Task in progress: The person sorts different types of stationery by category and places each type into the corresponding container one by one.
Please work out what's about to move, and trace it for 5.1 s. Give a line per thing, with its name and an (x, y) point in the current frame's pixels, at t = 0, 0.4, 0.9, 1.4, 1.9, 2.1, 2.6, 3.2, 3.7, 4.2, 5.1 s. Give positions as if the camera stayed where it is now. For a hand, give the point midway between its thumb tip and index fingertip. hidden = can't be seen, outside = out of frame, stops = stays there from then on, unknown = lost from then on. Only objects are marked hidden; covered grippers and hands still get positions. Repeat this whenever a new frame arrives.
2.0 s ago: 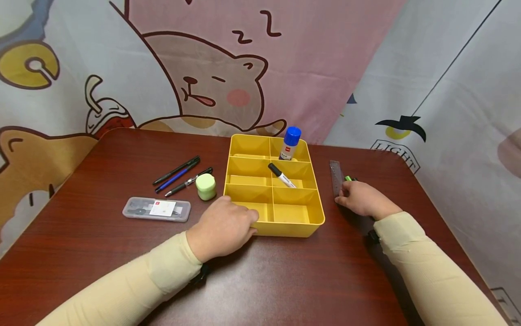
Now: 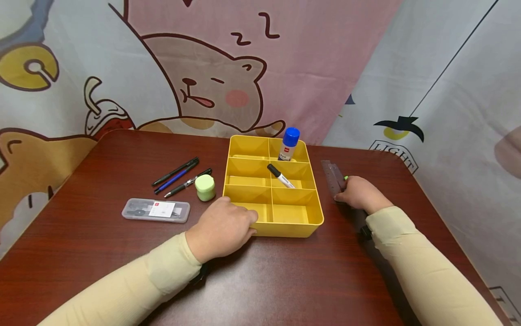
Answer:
clear plastic ruler: (332, 180) (331, 181) (328, 180) (336, 150) (290, 165) (286, 173) (277, 190) (278, 195) (278, 198) (281, 200) (285, 202)
right hand: (343, 198) (341, 198) (341, 200) (344, 173) (307, 193) (303, 199) (299, 210) (294, 216) (292, 218) (292, 214) (335, 174)

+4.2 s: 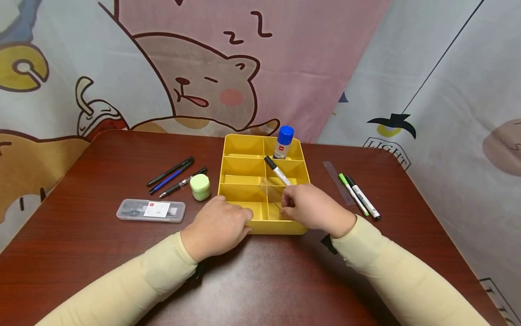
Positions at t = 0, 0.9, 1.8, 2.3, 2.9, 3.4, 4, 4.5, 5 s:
white marker with black cap: (362, 197) (362, 197) (362, 197) (363, 197) (363, 196) (361, 192) (356, 186) (343, 179) (324, 169)
right hand: (286, 212) (329, 172) (364, 191) unknown

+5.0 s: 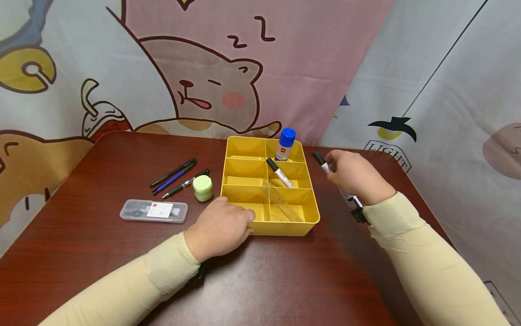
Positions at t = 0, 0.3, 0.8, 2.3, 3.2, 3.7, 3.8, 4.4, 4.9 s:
white marker with black cap: (327, 169) (323, 168) (314, 168) (301, 167) (289, 164) (285, 164) (284, 164) (282, 161) (279, 169)
right hand: (331, 169) (324, 169) (319, 169) (304, 168) (292, 165) (288, 165) (287, 165) (282, 165) (282, 170)

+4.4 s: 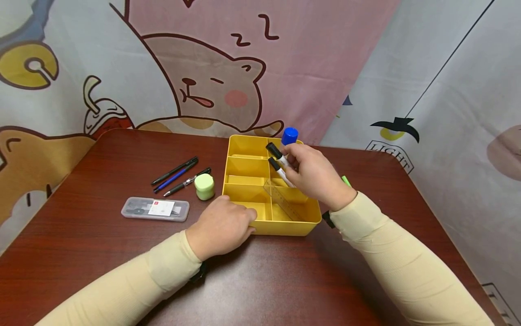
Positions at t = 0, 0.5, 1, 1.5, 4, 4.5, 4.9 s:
white marker with black cap: (284, 160) (281, 169) stops
right hand: (285, 164) (284, 170) (286, 175) stops

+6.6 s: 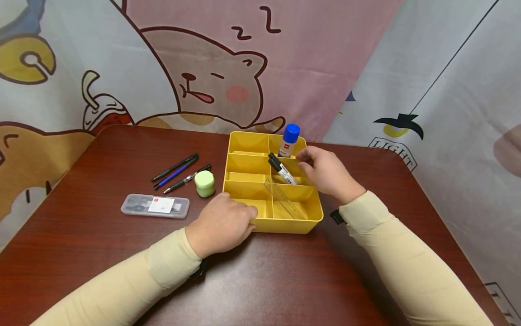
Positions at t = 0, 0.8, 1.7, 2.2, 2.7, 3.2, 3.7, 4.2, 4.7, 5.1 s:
white marker with green cap: (352, 185) (352, 185) (358, 193) (356, 191) (349, 180) (343, 171) (335, 162) (337, 147) (339, 147) (321, 158)
right hand: (301, 162) (345, 164) (355, 184) (354, 184) (351, 175) (344, 169) (334, 162) (329, 145) (316, 140) (304, 151)

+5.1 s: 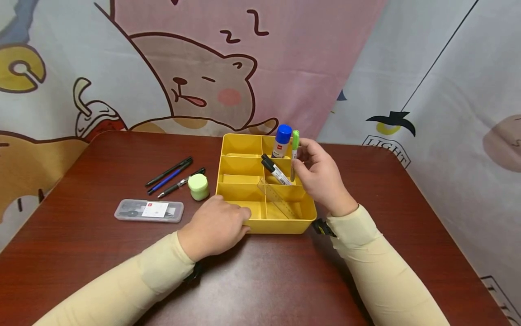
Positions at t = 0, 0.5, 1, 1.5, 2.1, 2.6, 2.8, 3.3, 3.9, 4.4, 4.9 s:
white marker with green cap: (294, 156) (290, 162) (289, 165) (289, 167) (287, 168) (284, 170) (284, 170) (282, 171) stops
right hand: (296, 151) (291, 161) (290, 164) (289, 166) (288, 168) (285, 170) (284, 170) (283, 171) (283, 174) stops

